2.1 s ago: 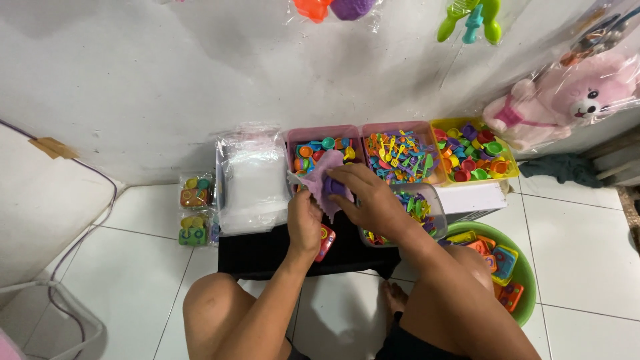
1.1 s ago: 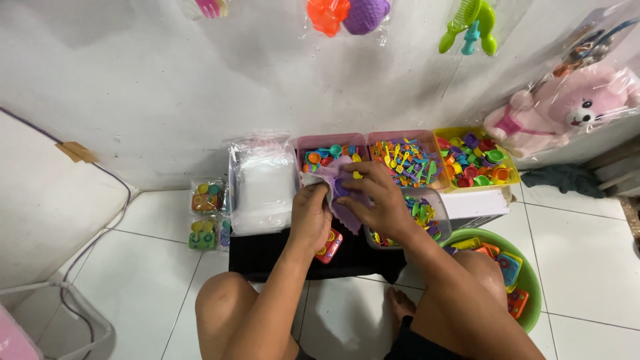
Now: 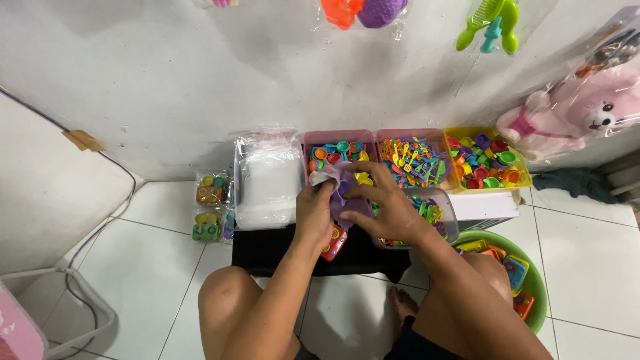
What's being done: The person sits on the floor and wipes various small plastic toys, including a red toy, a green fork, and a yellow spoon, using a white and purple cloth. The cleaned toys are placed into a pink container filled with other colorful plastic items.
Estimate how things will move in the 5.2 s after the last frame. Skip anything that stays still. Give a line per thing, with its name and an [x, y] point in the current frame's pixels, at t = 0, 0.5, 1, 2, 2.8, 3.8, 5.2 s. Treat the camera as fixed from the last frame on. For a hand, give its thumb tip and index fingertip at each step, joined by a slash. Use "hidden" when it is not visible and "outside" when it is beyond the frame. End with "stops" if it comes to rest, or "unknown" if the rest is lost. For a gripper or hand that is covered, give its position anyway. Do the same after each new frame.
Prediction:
purple and white cloth: [338, 194] [339, 196] [338, 190] [348, 193] [347, 205] [353, 206] [339, 185]
small purple toy pot: [346, 188] [344, 191] [348, 190] [356, 186] [360, 191] [360, 194] [353, 189]
left hand: [334, 176]/[333, 179] [335, 177]/[335, 181] [338, 182]/[333, 189] [348, 186]/[338, 186] [355, 192]/[349, 202] [350, 198]/[346, 184] [348, 186]/[341, 175]
right hand: [341, 212]/[344, 197] [353, 193]/[345, 198] [351, 198]/[343, 189] [368, 184]/[355, 189] [357, 199]/[353, 176] [355, 200]/[351, 182] [358, 192]/[347, 178]

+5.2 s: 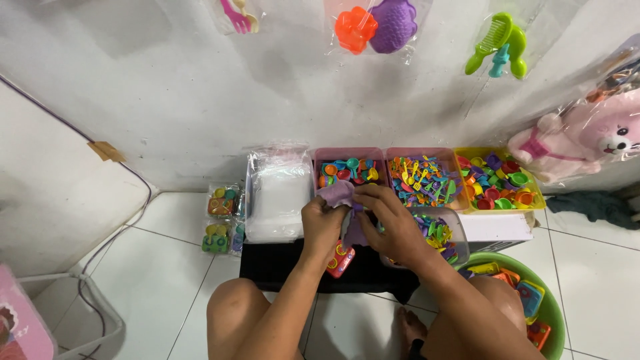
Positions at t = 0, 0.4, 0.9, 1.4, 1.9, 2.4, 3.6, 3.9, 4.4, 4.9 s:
purple and white cloth: [344, 203] [348, 210] [349, 206] [351, 217] [346, 217] [346, 214] [345, 213] [340, 211] [344, 216] [303, 187]
left hand: [353, 204]/[347, 193] [355, 205]/[349, 189] [354, 208]/[352, 199] [353, 211]/[347, 202] [363, 214]/[352, 196] [359, 218]/[356, 196] [351, 214]/[351, 211] [345, 220]/[349, 203] [347, 214]/[347, 208] [255, 187]/[271, 182]
right hand: [362, 210]/[351, 196] [360, 211]/[355, 201] [363, 208]/[360, 199] [365, 209]/[368, 185] [357, 210]/[354, 199] [355, 217]/[352, 203] [351, 216]/[350, 199] [351, 219]/[344, 206] [351, 215]/[350, 200] [360, 208]/[362, 188]

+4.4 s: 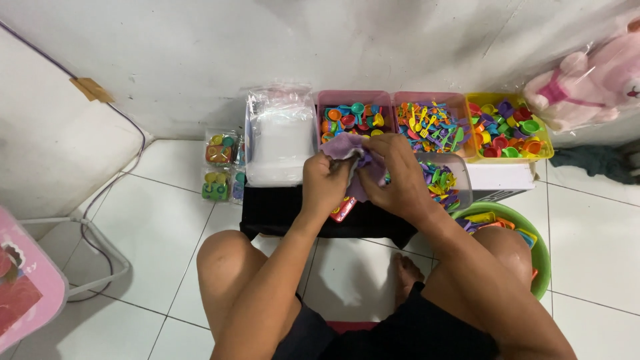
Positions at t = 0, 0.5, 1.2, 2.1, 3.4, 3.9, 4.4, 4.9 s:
purple and white cloth: [351, 160] [306, 127] [304, 126] [316, 142] [318, 143] [313, 137] [320, 142] [324, 148]
small purple toy pot: [367, 158] [376, 143] hidden [357, 183] stops
left hand: [355, 158]/[355, 152] [252, 124]/[271, 122] [264, 124]/[276, 112] [278, 132]/[290, 122] [285, 134]/[296, 124] [276, 131]/[288, 119] [286, 133]/[299, 122] [290, 138]/[303, 127]
right hand: [361, 159]/[362, 140] [369, 153]/[372, 131] [337, 183]/[356, 186] [461, 104]/[458, 102] [445, 144]/[446, 146] [438, 145]/[445, 144] [431, 154]/[444, 152] [446, 147]/[454, 146]

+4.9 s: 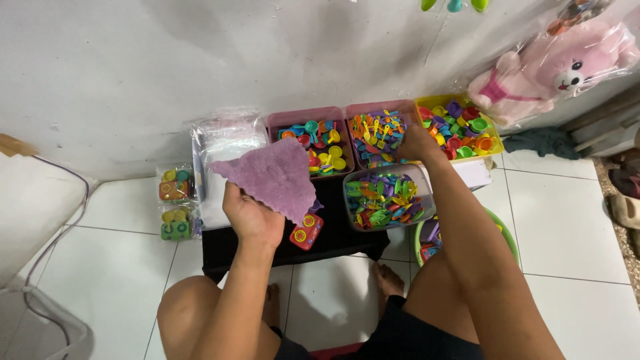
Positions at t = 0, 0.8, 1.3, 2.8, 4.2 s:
purple and white cloth: [271, 177] [284, 176] [313, 190] [305, 181] [297, 175]
green toy cutlery set (fork, spoon, knife): hidden [386, 112] [310, 155] [313, 158] [314, 160]
left hand: [234, 173]/[247, 159] [252, 168]/[264, 158] [315, 185]/[306, 173] [309, 173]/[306, 166] [307, 177]/[299, 162]
right hand: [397, 152]/[404, 149] [395, 117]/[397, 111] [325, 159]/[335, 154] [332, 169]/[337, 146] [333, 163]/[333, 164]

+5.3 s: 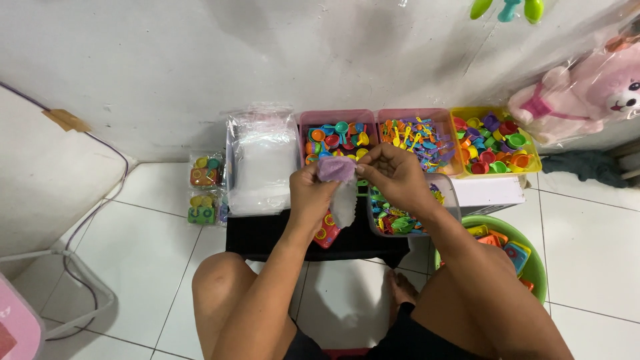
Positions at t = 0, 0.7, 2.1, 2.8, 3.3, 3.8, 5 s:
purple and white cloth: [339, 183] [335, 178] [333, 176] [341, 179] [338, 180] [338, 180] [336, 155]
green toy cutlery set (fork, spoon, knife): [362, 176] [360, 178] [358, 178] [356, 166] [356, 162] [356, 162] [368, 145]
left hand: [345, 173]/[341, 170] [343, 168]/[338, 160] [337, 168]/[336, 163] [351, 171]/[343, 160] [340, 182]/[336, 159] [343, 170]/[337, 159] [306, 148]/[333, 138]
right hand: [359, 168]/[361, 164] [370, 162]/[370, 162] [368, 162]/[369, 163] [369, 166]/[368, 148] [374, 163]/[375, 147] [375, 160]/[377, 147] [387, 147]/[399, 140]

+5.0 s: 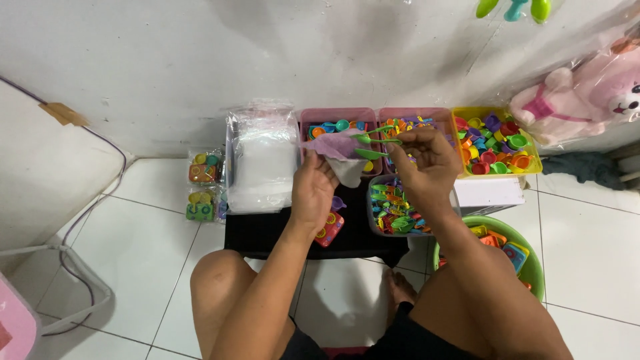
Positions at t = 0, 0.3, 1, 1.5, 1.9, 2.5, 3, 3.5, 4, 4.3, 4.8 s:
purple and white cloth: [339, 153] [337, 152] [341, 184] [341, 178] [340, 175] [338, 168] [331, 175] [346, 175] [352, 165] [353, 163] [358, 166]
green toy cutlery set (fork, spoon, knife): [371, 143] [356, 159] [353, 142] [353, 139] [340, 141] [321, 133] [323, 134] [334, 144] [345, 146] stops
left hand: [309, 145]/[336, 136] [267, 155]/[314, 136] [306, 161]/[326, 160] [347, 168]/[341, 170] [326, 154]/[329, 158] [327, 147]/[317, 152] [329, 155]/[323, 152] [342, 162]/[335, 153] [359, 166]/[343, 190] [354, 164]/[343, 183] [362, 165]/[342, 189]
right hand: [390, 145]/[403, 138] [370, 168]/[380, 166] [362, 157]/[360, 163] [354, 168]/[344, 166] [379, 153]/[373, 130] [371, 158]/[368, 164] [360, 178]/[351, 154] [355, 171]/[358, 165] [356, 160]/[366, 152] [359, 159]/[367, 153] [355, 161]/[362, 156]

